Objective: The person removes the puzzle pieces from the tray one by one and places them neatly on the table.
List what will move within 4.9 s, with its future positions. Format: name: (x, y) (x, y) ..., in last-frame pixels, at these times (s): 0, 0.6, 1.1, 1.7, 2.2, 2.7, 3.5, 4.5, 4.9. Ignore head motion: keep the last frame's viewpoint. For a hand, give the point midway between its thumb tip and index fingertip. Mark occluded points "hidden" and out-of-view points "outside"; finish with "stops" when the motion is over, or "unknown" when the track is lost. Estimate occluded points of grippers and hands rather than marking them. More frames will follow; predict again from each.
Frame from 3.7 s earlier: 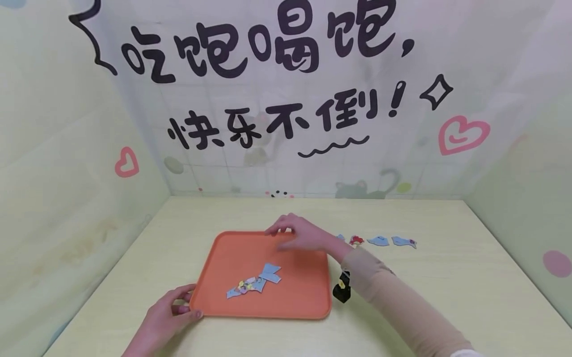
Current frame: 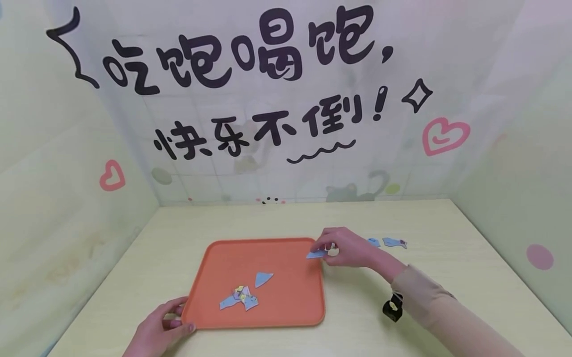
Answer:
small blue oblong puzzle piece: (316, 255) (327, 256) (331, 260) (332, 270) stops
right hand: (308, 255) (319, 256) (323, 260) (326, 269) (325, 271) (325, 271) (326, 272) (288, 245) (262, 246)

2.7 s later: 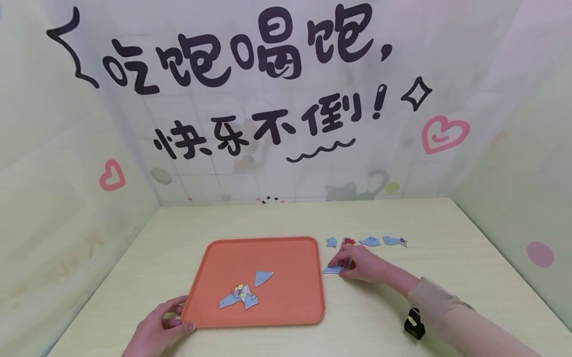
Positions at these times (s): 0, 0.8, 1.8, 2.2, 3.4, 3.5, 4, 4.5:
right hand: (325, 270) (326, 271) (288, 243) (262, 245) (249, 277) stops

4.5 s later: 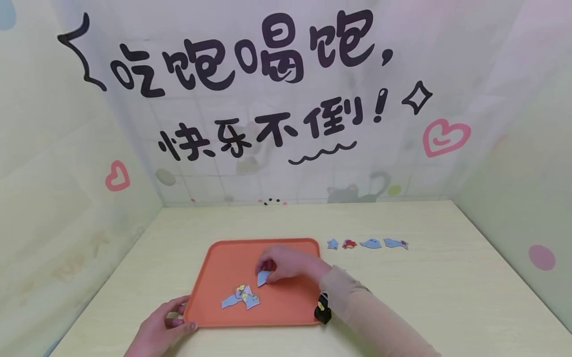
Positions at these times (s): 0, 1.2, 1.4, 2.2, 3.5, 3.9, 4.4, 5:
blue triangular puzzle piece: (263, 278) (322, 247) (330, 244) (352, 259) (358, 268) stops
right hand: (253, 276) (310, 247) (319, 244) (342, 259) (347, 266) (347, 265) (348, 265) (322, 250)

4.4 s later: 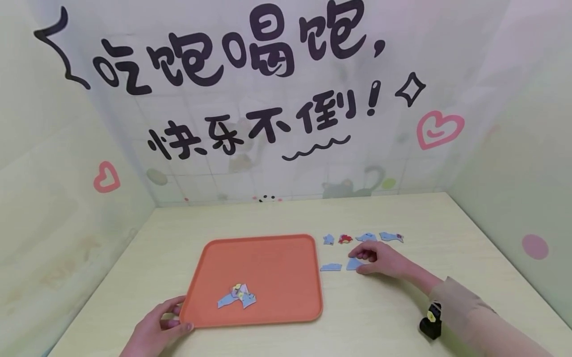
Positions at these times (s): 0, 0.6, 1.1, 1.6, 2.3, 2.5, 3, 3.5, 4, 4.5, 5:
blue puzzle piece with yellow and pink pattern: (243, 294) (243, 294) (243, 294) (243, 294) (243, 294) (243, 294) (243, 293) (245, 284) (262, 265) (289, 252) (319, 248)
right hand: (343, 261) (317, 247) (277, 253) (245, 270) (231, 290) (229, 297) (230, 297) (234, 286) (249, 266) (275, 252) (305, 247)

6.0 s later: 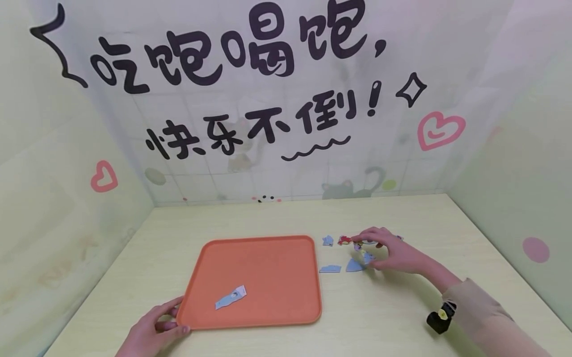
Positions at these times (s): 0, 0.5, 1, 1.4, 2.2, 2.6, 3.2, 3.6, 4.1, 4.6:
blue puzzle piece with yellow and pink pattern: (364, 253) (375, 258) (380, 265) stops
right hand: (350, 251) (361, 254) (365, 262) (366, 264) (366, 265) (366, 265) (363, 261) (341, 251) (299, 245) (258, 256)

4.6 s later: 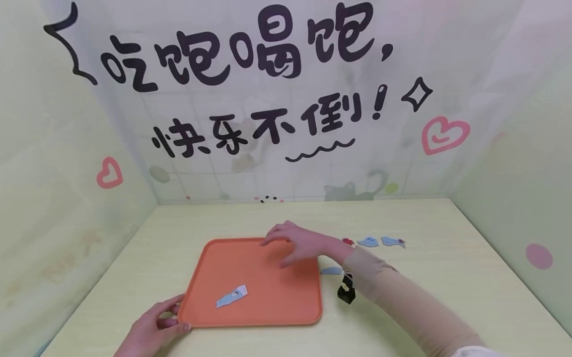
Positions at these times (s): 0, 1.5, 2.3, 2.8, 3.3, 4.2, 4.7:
long blue puzzle piece with lilac end: (232, 297) (233, 297) (234, 298) (252, 281) (290, 261) (357, 250) (386, 252)
right hand: (260, 255) (229, 294) (231, 295) (251, 279) (288, 261) (354, 252) (382, 255)

